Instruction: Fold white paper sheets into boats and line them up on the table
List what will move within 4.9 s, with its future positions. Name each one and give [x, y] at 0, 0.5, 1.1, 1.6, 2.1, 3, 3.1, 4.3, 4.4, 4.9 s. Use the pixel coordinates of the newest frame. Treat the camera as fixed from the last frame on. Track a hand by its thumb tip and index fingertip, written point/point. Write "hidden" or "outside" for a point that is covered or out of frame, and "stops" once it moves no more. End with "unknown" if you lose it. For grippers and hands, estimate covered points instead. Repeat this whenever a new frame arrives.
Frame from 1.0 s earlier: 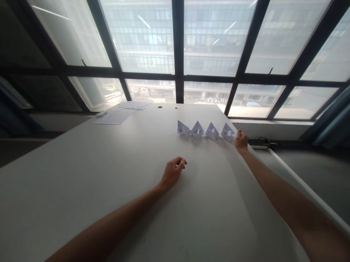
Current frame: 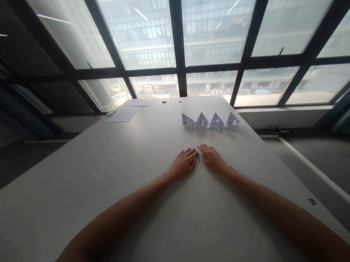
white paper boat (creased sheet): [188, 122] [188, 122] [188, 122] [188, 122] [188, 122] [184, 143] [191, 150] [202, 160] [202, 160] [202, 154]
left hand: [195, 162]/[198, 153] [195, 162]/[198, 154] [186, 160]/[191, 145] [185, 158]/[190, 145] [181, 129]/[183, 123] [182, 139]/[179, 140] [187, 144]/[183, 145] [194, 157]/[201, 147] [194, 157]/[202, 148] [191, 150]/[195, 149]
right hand: [203, 155]/[197, 147] [208, 155]/[198, 144] [208, 155]/[198, 144] [206, 155]/[196, 151] [207, 155]/[197, 150] [204, 147]/[201, 146] [201, 148]/[202, 145] [207, 144]/[208, 149] [210, 143]/[211, 147] [214, 140]/[215, 143]

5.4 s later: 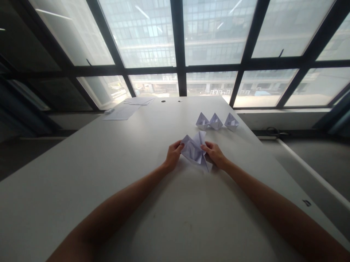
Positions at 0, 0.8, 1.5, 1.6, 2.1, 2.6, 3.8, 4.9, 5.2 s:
white paper boat (creased sheet): [195, 151] [193, 143] [199, 140] [199, 141] [195, 144] [192, 150] [189, 163] [178, 178] [181, 176]
left hand: [186, 144]/[188, 143] [179, 138]/[182, 141] [187, 147]/[182, 135] [185, 146]/[183, 137] [175, 138]/[177, 141] [170, 141]/[167, 135] [188, 161]/[192, 150] [180, 153]/[180, 144] [190, 167]/[189, 154]

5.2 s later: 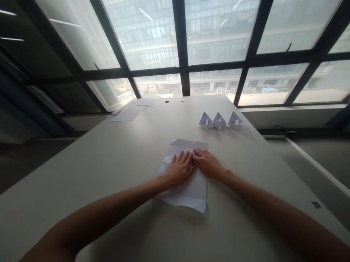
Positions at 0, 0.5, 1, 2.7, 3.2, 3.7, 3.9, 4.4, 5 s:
white paper boat (creased sheet): [184, 175] [163, 155] [163, 154] [163, 149] [182, 137] [180, 149] [172, 154] [149, 166] [151, 167]
white paper boat (creased sheet): [205, 121] [205, 121] [205, 121] [184, 144] [186, 151] [177, 149] [157, 143] [187, 139] [184, 144]
left hand: [193, 166]/[192, 153] [170, 153]/[171, 143] [179, 139]/[179, 133] [185, 140]/[182, 131] [187, 144]/[187, 147] [175, 145]/[180, 145] [157, 139]/[163, 141] [185, 129]/[186, 128] [185, 135]/[182, 144]
right hand: [195, 160]/[190, 155] [191, 168]/[186, 161] [192, 167]/[188, 161] [195, 157]/[192, 158] [202, 148]/[198, 148] [187, 149]/[184, 143] [176, 163]/[173, 154] [162, 175]/[159, 167] [171, 181]/[168, 177]

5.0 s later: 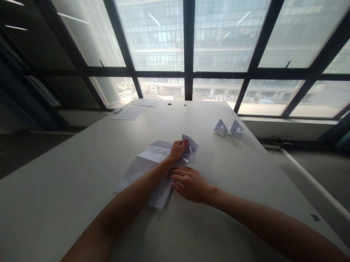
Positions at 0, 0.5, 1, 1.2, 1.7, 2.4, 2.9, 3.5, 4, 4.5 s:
white paper boat (creased sheet): [190, 149] [191, 155] [196, 164] [199, 163] [199, 158] [200, 158] [199, 160] [203, 152] [207, 150] [197, 146]
left hand: [189, 139]/[185, 149] [191, 143]/[184, 152] [199, 154]/[199, 146] [200, 155]/[199, 153] [189, 142]/[192, 145] [198, 149]/[196, 144] [197, 152]/[197, 148] [188, 142]/[186, 138] [187, 141]/[186, 137] [181, 138]/[179, 133]
right hand: [173, 186]/[170, 181] [172, 194]/[168, 191] [201, 154]/[197, 152] [203, 152]/[199, 151] [208, 149]/[204, 149] [212, 148]/[216, 145] unknown

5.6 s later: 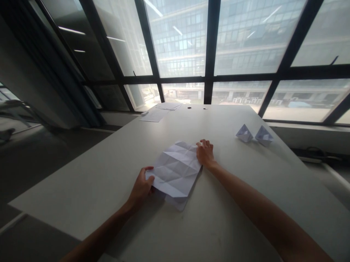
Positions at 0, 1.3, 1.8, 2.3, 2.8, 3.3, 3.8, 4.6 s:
white paper boat (creased sheet): [176, 170] [186, 170] [186, 173] [191, 173] stops
white paper boat (creased sheet): [244, 135] [244, 135] [244, 135] [246, 133] [224, 143] [219, 166] [223, 168] [220, 158]
left hand: [154, 177]/[153, 169] [174, 171]/[180, 162] [205, 150]/[202, 144] [208, 151]/[210, 145] [209, 146]/[208, 141] [217, 156]/[218, 158] [219, 155]/[221, 153] [213, 147]/[212, 143]
right hand: [198, 148]/[196, 145] [175, 189]/[177, 170] [179, 191]/[179, 175] [246, 138]/[245, 132] [232, 148]/[231, 148] [225, 156]/[225, 165] [232, 155]/[231, 160] [231, 155]/[233, 154]

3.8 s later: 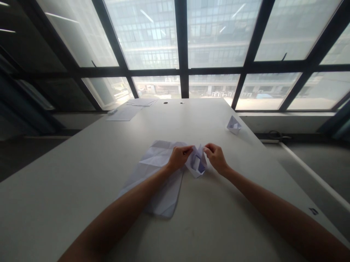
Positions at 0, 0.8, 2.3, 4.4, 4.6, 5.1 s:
white paper boat (creased sheet): [196, 162] [193, 152] [204, 147] [198, 143] [189, 152] [159, 177]
left hand: [192, 150]/[195, 147] [186, 142]/[186, 139] [196, 154]/[197, 152] unknown
right hand: [204, 148]/[204, 153] [203, 148]/[206, 147] [215, 142]/[217, 148] [223, 136]/[222, 139] [214, 136]/[213, 138] [174, 144]/[176, 145]

